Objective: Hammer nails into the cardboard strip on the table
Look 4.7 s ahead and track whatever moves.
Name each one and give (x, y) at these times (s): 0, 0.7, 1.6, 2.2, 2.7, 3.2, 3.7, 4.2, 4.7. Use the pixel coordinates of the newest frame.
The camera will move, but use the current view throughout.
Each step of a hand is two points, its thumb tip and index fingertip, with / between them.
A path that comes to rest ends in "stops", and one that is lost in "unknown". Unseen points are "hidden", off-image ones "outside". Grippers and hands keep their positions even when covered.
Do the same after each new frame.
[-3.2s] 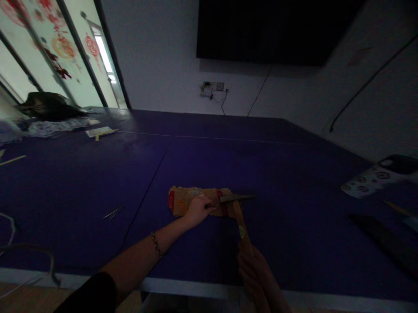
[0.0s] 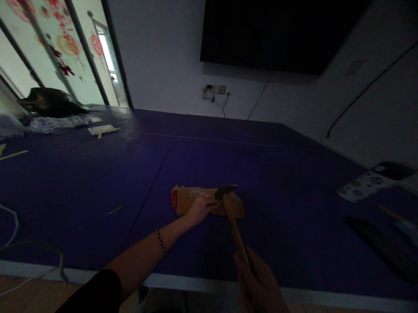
wooden-handled hammer: (234, 229) (235, 228) (237, 229) (229, 231) (248, 226) (262, 231) (253, 229) stops
left hand: (218, 208)/(217, 209) (219, 208)/(217, 209) (218, 210)/(216, 210) (218, 209)/(217, 209) (220, 212)/(218, 204) (217, 211)/(217, 199) (215, 209)/(219, 201) (219, 209)/(220, 207) (220, 211)/(220, 209)
right hand: (233, 260)/(231, 264) (232, 260)/(232, 262) (230, 257)/(231, 266) (228, 258)/(229, 270) (243, 253)/(238, 251) (251, 247)/(252, 256) (244, 245)/(245, 252) stops

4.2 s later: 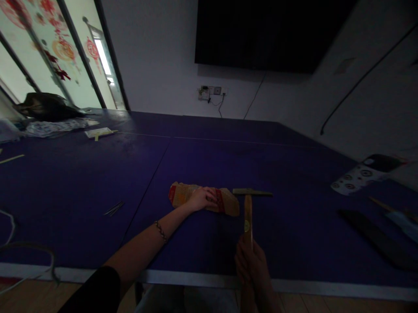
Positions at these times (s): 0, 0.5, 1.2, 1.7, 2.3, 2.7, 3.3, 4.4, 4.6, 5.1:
wooden-handled hammer: (248, 224) (247, 224) (246, 223) (245, 223) (245, 224) (246, 222) (246, 223) (239, 221) stops
thin metal nail: (116, 211) (116, 211) (116, 211) (116, 211) hidden hidden (123, 206) (188, 196) (205, 195) (208, 201)
left hand: (216, 206)/(216, 204) (217, 208)/(217, 206) (213, 207)/(216, 206) (211, 210)/(219, 198) (150, 202)/(156, 200) (118, 215)/(123, 213) (119, 215)/(124, 212) (188, 199)/(188, 201) (206, 198)/(205, 200) (208, 204)/(208, 203)

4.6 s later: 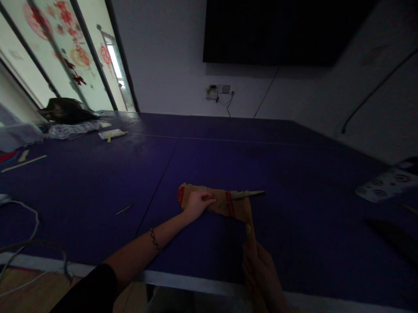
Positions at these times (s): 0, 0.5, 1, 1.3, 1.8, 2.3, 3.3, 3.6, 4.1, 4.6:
wooden-handled hammer: (250, 226) (249, 226) (249, 227) (250, 228) (252, 228) (251, 226) (255, 228) (252, 230) (259, 227) (259, 227)
thin metal nail: (214, 198) (216, 204) (217, 205) (216, 203) (233, 209) (231, 204) stops
left hand: (215, 201)/(214, 202) (217, 207)/(217, 206) (217, 206)/(217, 206) (217, 206)/(218, 207) (231, 212)/(231, 211) (229, 207)/(228, 208) stops
right hand: (242, 244)/(246, 253) (242, 243)/(246, 253) (242, 243)/(246, 253) (243, 244)/(246, 253) (246, 245)/(247, 254) (245, 242)/(249, 252) (261, 279)/(256, 260) (259, 276)/(256, 259) (261, 276)/(256, 262) (260, 258)/(256, 258)

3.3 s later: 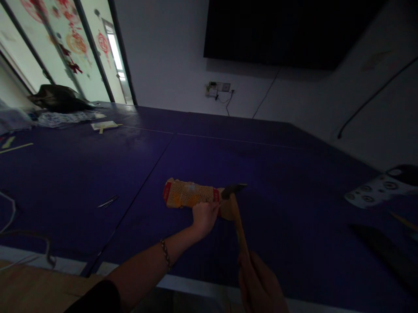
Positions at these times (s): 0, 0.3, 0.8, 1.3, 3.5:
left hand: (218, 205)/(217, 207) (218, 205)/(217, 207) (218, 205)/(217, 208) (218, 206)/(217, 207) (109, 206)/(113, 211)
right hand: (240, 278)/(237, 259) (237, 274)/(237, 258) (239, 274)/(237, 260) (240, 256)/(237, 257) (240, 247)/(233, 248)

